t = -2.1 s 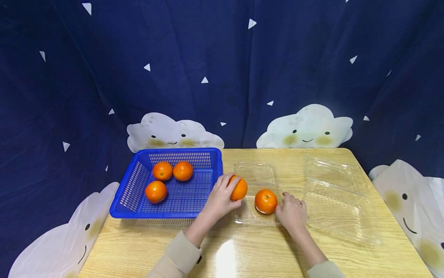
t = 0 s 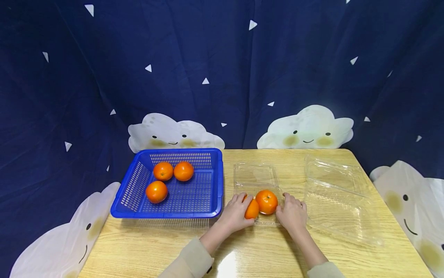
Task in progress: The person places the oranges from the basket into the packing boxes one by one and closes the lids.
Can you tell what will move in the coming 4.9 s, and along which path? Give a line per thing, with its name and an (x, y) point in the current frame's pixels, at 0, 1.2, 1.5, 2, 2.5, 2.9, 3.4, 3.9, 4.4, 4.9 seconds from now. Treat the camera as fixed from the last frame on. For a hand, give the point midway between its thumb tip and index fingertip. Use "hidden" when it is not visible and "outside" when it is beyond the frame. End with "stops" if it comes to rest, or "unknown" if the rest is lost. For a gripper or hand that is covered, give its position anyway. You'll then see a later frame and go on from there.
left hand: (255, 207) (256, 207) (256, 207) (256, 204) (250, 182) (247, 176) (243, 175) (240, 173) (239, 171) (240, 165)

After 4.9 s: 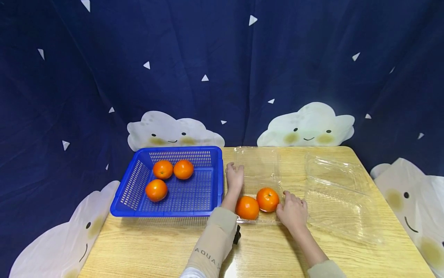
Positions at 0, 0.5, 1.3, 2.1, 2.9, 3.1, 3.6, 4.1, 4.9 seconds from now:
small clear plastic clamshell box: (257, 192) (259, 192) (259, 194) (259, 198) (260, 200) stops
left hand: (240, 163) (242, 156) (245, 159) (248, 170) (250, 179) (250, 181) (251, 185) (251, 188) (251, 202)
right hand: (284, 198) (284, 198) (284, 198) (284, 198) (284, 198) (284, 199) (288, 192) (290, 186) (283, 201)

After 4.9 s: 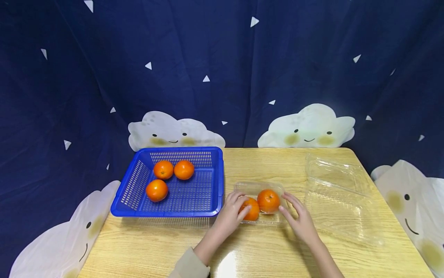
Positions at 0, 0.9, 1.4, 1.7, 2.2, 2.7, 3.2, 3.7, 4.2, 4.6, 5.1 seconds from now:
left hand: (252, 203) (251, 212) (243, 209) (239, 208) (238, 213) (239, 218) (240, 220) (240, 220) stops
right hand: (283, 201) (282, 210) (285, 208) (287, 208) (291, 210) (287, 219) (285, 221) (286, 221) (285, 221) (285, 222) (287, 218)

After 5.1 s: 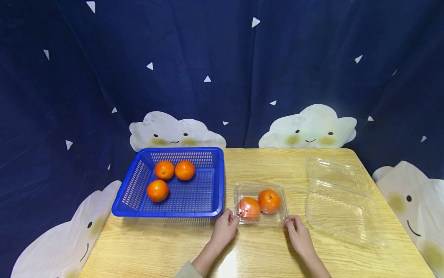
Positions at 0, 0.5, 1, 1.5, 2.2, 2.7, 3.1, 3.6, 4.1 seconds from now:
orange: (249, 209) (249, 209) (250, 209) (250, 210) (250, 203) (249, 194) (249, 188) (248, 180) (248, 173)
orange: (269, 201) (269, 201) (269, 200) (269, 201) (268, 195) (267, 187) (267, 181) (265, 173) (264, 168)
small clear plastic clamshell box: (260, 205) (261, 204) (260, 205) (260, 204) (259, 199) (258, 191) (258, 184) (257, 176) (256, 170)
left hand: (238, 219) (238, 209) (249, 212) (252, 213) (252, 205) unknown
right hand: (288, 218) (286, 213) (278, 213) (276, 213) (275, 207) (274, 198) (273, 190) (271, 182) (271, 175)

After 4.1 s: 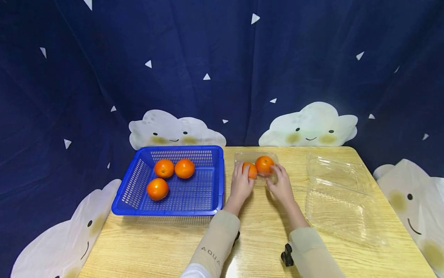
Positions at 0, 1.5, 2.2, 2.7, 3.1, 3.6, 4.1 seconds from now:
orange: (248, 171) (247, 162) stops
orange: (264, 166) (263, 157) stops
left hand: (251, 171) (251, 162) (252, 162) (253, 163) (260, 169) (278, 179) (296, 190)
right hand: (271, 173) (269, 163) (269, 164) (273, 165) (282, 171) (301, 178) (332, 184)

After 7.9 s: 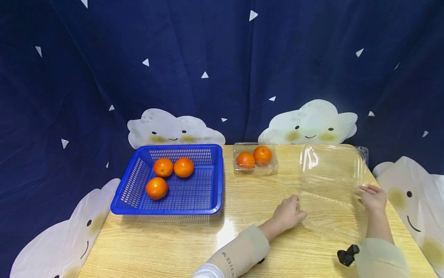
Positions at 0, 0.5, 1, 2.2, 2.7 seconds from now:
large clear plastic clamshell box: (333, 190) (327, 189) (321, 189) (306, 189) (299, 189)
left hand: (303, 206) (300, 208) (294, 212) (282, 216) (276, 214)

